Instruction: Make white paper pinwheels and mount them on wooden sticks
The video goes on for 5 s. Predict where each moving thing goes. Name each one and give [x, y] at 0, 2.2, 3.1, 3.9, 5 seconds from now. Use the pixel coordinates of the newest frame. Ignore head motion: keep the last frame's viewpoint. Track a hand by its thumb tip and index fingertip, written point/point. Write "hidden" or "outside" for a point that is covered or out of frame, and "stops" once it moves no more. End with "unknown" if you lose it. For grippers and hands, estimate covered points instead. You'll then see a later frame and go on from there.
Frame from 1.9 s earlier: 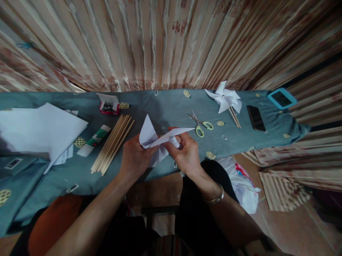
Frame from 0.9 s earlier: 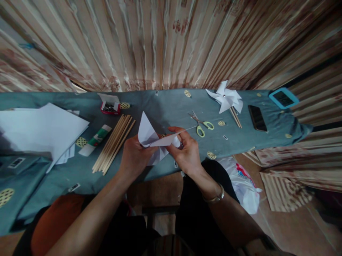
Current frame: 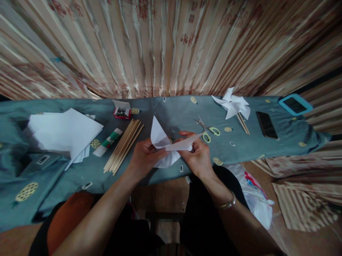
white paper pinwheel on a wooden stick: [168, 148] [177, 164] [178, 164] stops
left hand: [172, 152]/[169, 143] [173, 157]/[174, 156] [176, 157]/[176, 160] stops
right hand: [176, 148]/[179, 135] [195, 164]/[193, 149] [193, 163]/[195, 146] [195, 160]/[196, 144] [191, 165]/[186, 150]

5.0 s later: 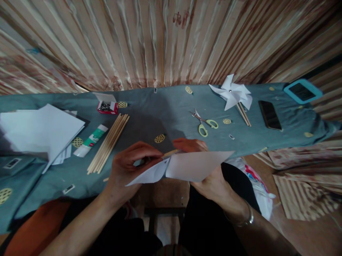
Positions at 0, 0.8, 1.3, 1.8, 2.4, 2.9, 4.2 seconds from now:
white paper pinwheel on a wooden stick: [168, 164] [168, 163] [167, 163] [174, 148] [175, 140] [171, 137] [158, 114]
left hand: [163, 159]/[164, 158] [162, 159]/[165, 157] [161, 159]/[164, 158] [151, 151]/[156, 151] [152, 151]/[156, 152] [150, 150]/[154, 151] [148, 147]/[146, 144]
right hand: [181, 164]/[174, 148] [183, 162]/[173, 150] [183, 164]/[173, 152] [186, 150]/[176, 142] [182, 139]/[175, 134] [176, 139]/[175, 126] [178, 119]/[177, 123]

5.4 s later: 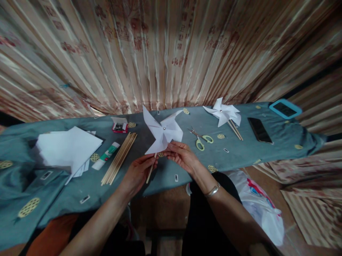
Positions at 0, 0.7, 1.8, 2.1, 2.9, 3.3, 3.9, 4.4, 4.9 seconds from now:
right hand: [169, 146]/[167, 146] [183, 132]/[185, 129] [172, 143]/[172, 148] [168, 146]/[167, 151] [189, 130]/[189, 127] [183, 136]/[181, 137] [174, 142]/[176, 152] [169, 149]/[170, 157] [165, 152]/[163, 157]

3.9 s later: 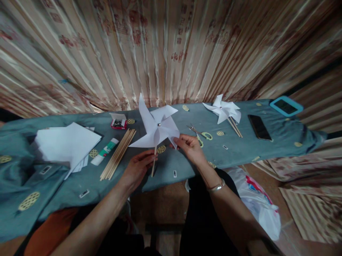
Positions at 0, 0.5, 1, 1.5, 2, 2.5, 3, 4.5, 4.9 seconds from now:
white paper pinwheel on a wooden stick: [159, 124] [160, 125] [161, 126] [165, 128] [170, 126] [168, 123] [170, 117] [172, 122] [170, 121]
left hand: [159, 156]/[155, 152] [159, 156]/[156, 152] [161, 157]/[159, 153] [163, 159]/[161, 155] [166, 161]/[164, 157] [166, 158]/[163, 155] [167, 154]/[164, 149] [169, 157]/[165, 153] [168, 156]/[164, 152]
right hand: [173, 138]/[175, 148] [167, 144]/[168, 153] [163, 147]/[161, 153] [161, 148]/[162, 154] [161, 148]/[166, 153] [182, 136]/[179, 150] [197, 105]/[188, 116] [190, 126]/[191, 125] [188, 128]/[189, 127]

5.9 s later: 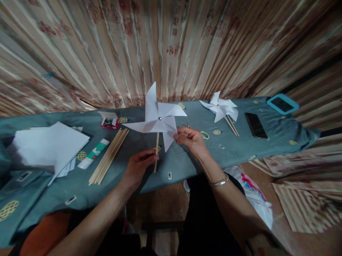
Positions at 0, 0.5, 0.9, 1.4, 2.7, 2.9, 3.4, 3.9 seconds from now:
right hand: [173, 137]/[175, 134] [169, 141]/[170, 139] [164, 143]/[163, 142] [191, 122]/[191, 120] [175, 134]/[176, 134] [173, 136]/[175, 137] [169, 140]/[169, 140] [161, 142]/[161, 144]

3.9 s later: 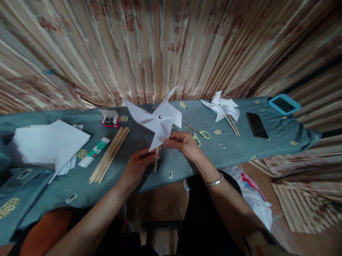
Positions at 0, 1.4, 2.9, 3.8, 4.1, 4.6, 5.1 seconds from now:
right hand: [163, 141]/[163, 143] [179, 128]/[179, 125] [162, 135]/[165, 145] [147, 149]/[151, 156] [154, 146]/[158, 156] [192, 121]/[192, 117] [185, 125]/[186, 118]

